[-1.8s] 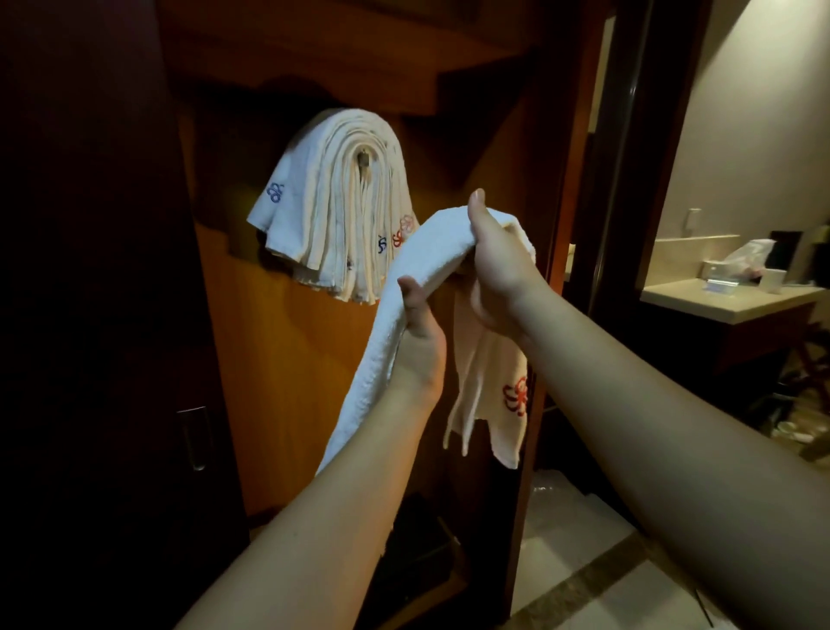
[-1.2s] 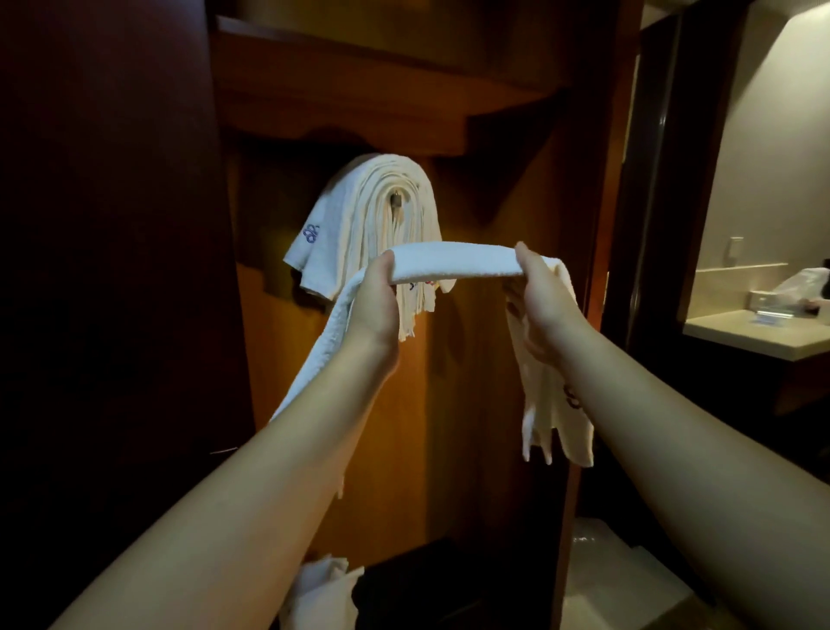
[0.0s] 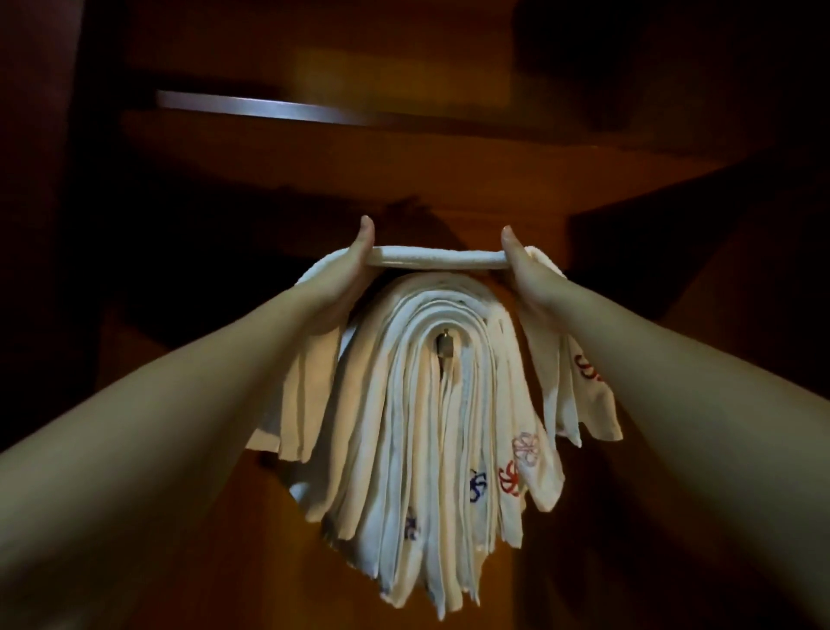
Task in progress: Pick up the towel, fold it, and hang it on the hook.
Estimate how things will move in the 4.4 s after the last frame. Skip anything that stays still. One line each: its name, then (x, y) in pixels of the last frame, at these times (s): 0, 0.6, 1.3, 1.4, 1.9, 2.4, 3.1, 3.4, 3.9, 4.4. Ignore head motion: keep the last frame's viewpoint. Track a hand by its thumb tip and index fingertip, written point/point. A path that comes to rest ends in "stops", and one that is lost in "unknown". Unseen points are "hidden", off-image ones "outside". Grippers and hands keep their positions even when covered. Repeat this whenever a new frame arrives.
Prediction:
left hand: (376, 222)/(415, 265) (376, 251)/(411, 294) (256, 457)/(283, 487) (272, 483)/(309, 512) outside unknown
right hand: (498, 224)/(490, 263) (488, 254)/(466, 293) (544, 448)/(541, 471) (539, 487)/(533, 504) outside unknown

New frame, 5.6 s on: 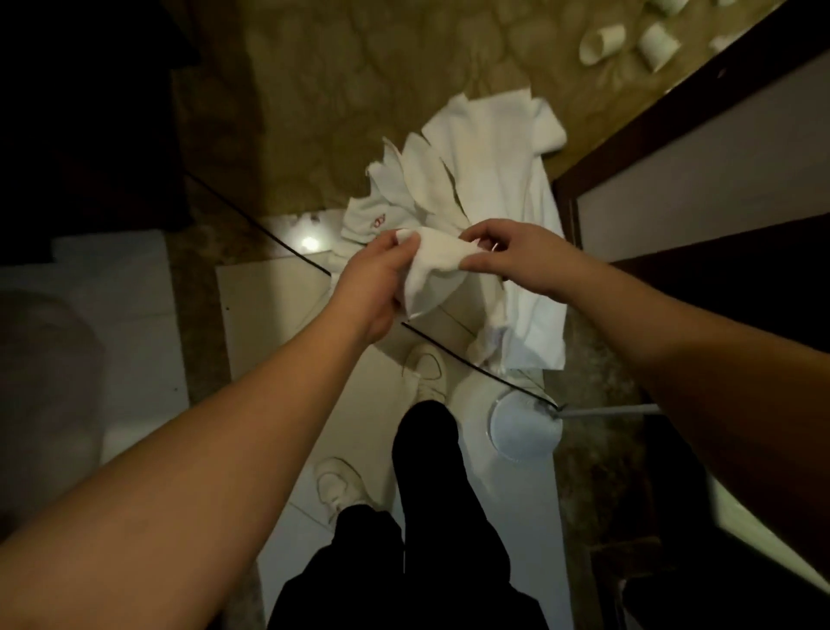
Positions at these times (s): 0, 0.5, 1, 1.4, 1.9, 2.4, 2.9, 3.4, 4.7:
white towel with blue flower: (438, 260) (416, 258) (327, 574) hidden hidden hidden hidden outside hidden

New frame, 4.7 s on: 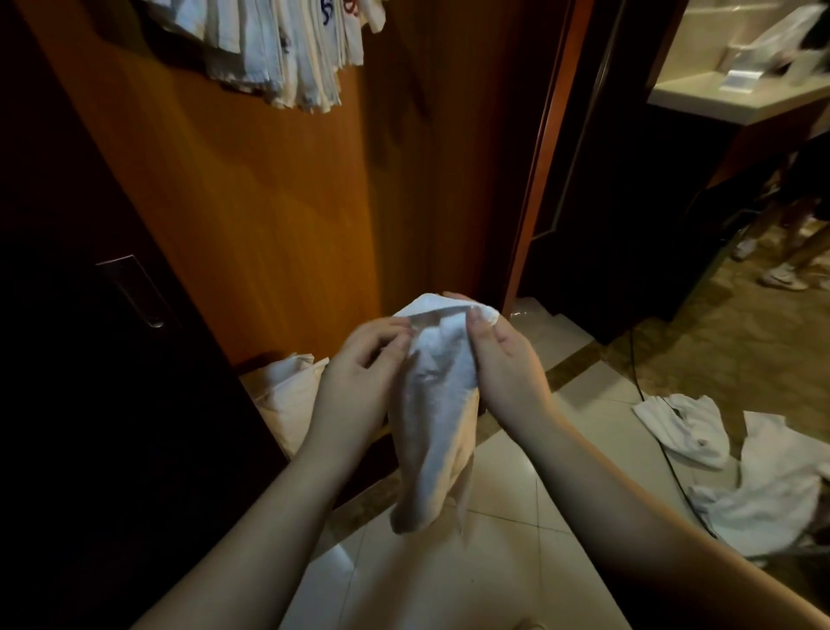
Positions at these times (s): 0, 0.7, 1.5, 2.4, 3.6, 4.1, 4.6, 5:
white towel with blue flower: (434, 396) (463, 411) (462, 373) (442, 409) (435, 395) (444, 395) (465, 383) (466, 354)
left hand: (403, 333)/(415, 323) (362, 334)/(363, 332) (366, 310)/(347, 300) (364, 302)/(400, 307) (437, 378)/(443, 354) (421, 340)/(462, 320) (444, 307)/(431, 271) (438, 241)/(448, 243)
right hand: (469, 303)/(439, 295) (541, 290)/(508, 297) (571, 251)/(519, 263) (516, 314)/(468, 323) (434, 366)/(405, 381) (434, 380)/(423, 411) (492, 267)/(447, 277) (494, 224)/(447, 219)

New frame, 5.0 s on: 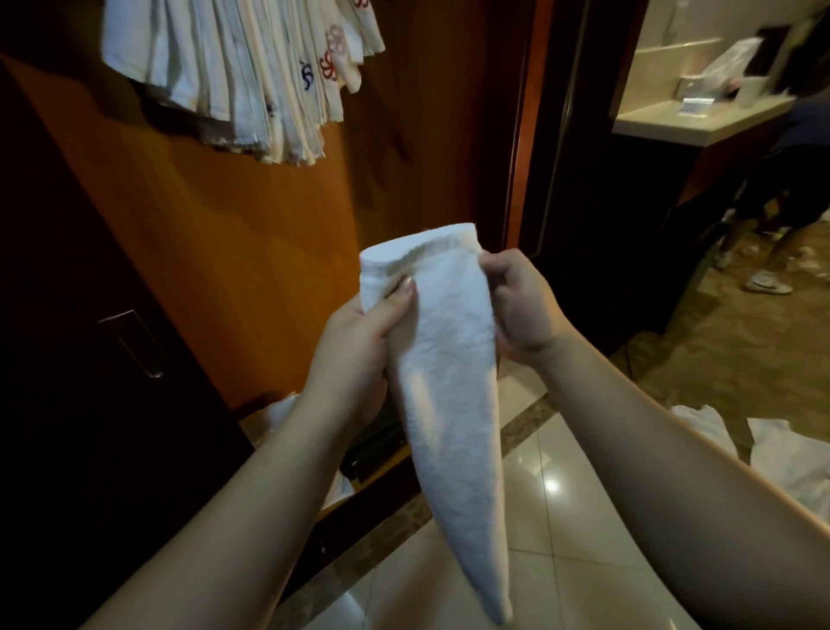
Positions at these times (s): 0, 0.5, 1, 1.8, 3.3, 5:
white towel with blue flower: (447, 383) (360, 337) (345, 260) (373, 186) (418, 238) outside
left hand: (413, 282)/(424, 282) (332, 156)/(331, 165) (288, 14)/(301, 20) outside (349, 146)/(403, 219) outside
right hand: (464, 261)/(421, 261) (391, 342)/(394, 314) (386, 241)/(369, 254) (447, 158)/(411, 176) (512, 100)/(444, 116) outside

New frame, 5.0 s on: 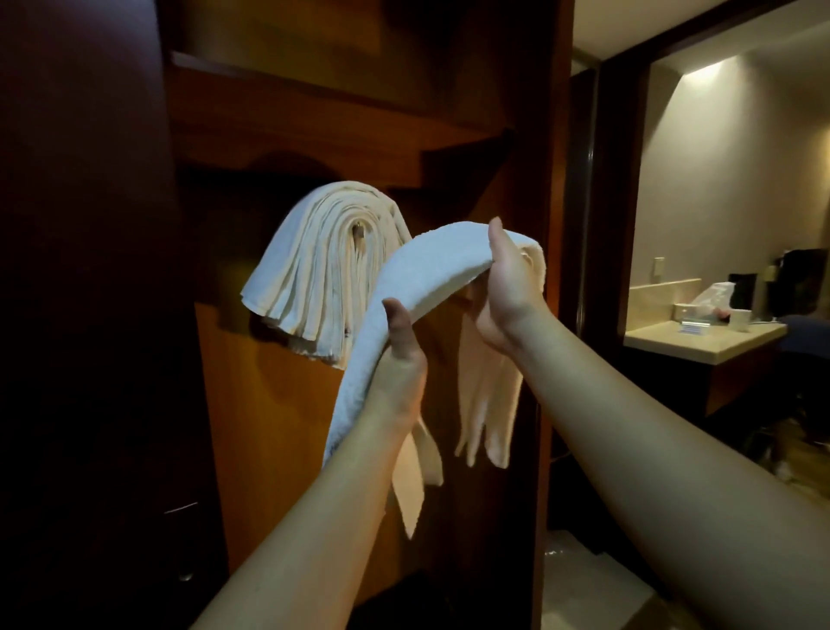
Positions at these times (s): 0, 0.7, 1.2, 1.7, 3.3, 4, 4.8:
white towel with blue flower: (428, 266) (359, 220) (358, 178) (351, 177) (357, 185) hidden hidden
left hand: (384, 283)/(401, 291) (314, 216)/(322, 225) (284, 136)/(326, 166) (279, 140)/(311, 170) (323, 336)/(320, 339) (565, 531)/(568, 533) outside
right hand: (483, 225)/(466, 243) (432, 209)/(435, 234) (406, 171)/(387, 192) (374, 158)/(363, 172) (412, 335)/(413, 327) (640, 576)/(635, 551) outside

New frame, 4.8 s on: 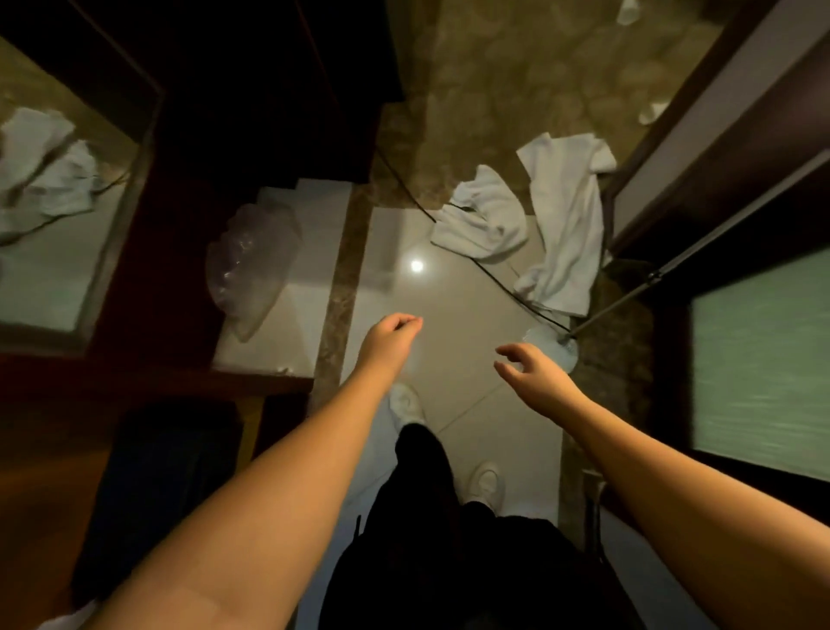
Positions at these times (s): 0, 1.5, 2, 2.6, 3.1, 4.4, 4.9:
white towel with red emblem: (482, 218) (482, 218) (486, 211) (458, 149) (447, 100) (330, 213) outside
left hand: (420, 323)/(421, 329) (444, 230)/(437, 227) (443, 223)/(443, 223) (453, 148)/(462, 143) (438, 97)/(434, 96) (95, 165)/(69, 210) outside
right hand: (493, 363)/(495, 351) (462, 240)/(471, 231) (477, 235)/(479, 236) (456, 152)/(455, 130) (446, 75)/(467, 66) (415, 63)/(439, 50) (59, 338)/(93, 305)

